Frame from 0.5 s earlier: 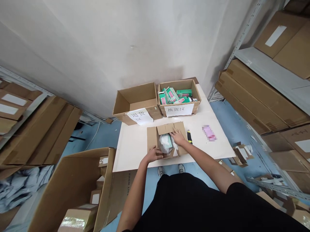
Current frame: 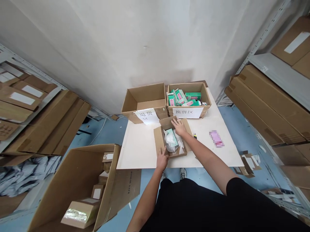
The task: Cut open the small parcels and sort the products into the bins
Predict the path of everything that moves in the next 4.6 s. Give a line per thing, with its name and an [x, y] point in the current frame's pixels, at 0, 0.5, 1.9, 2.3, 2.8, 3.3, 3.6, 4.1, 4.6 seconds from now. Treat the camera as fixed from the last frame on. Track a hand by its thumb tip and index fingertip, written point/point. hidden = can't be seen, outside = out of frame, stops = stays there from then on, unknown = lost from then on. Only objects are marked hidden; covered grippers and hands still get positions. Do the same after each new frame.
small brown cardboard parcel: [173, 140] [157, 146] [151, 139] [141, 138] [138, 139] stops
small green product box: [171, 137] [171, 137] hidden [153, 130] [163, 140] [166, 145] [172, 141] [176, 138] [176, 137]
left hand: [168, 158]/[167, 159] [147, 161]/[148, 163] [145, 154]/[144, 153] [133, 153]/[132, 154] [136, 153]/[138, 147] [168, 149]/[174, 142] [173, 141]/[175, 139] [174, 138]/[176, 137] [174, 144]/[174, 135]
right hand: [176, 130]/[171, 121] [162, 133]/[157, 127] unknown

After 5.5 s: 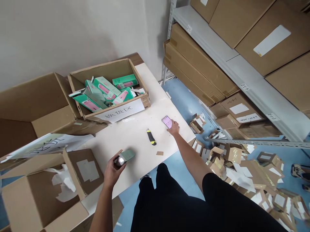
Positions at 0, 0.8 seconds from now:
right hand: [168, 128]/[172, 120] [131, 161]/[127, 157]

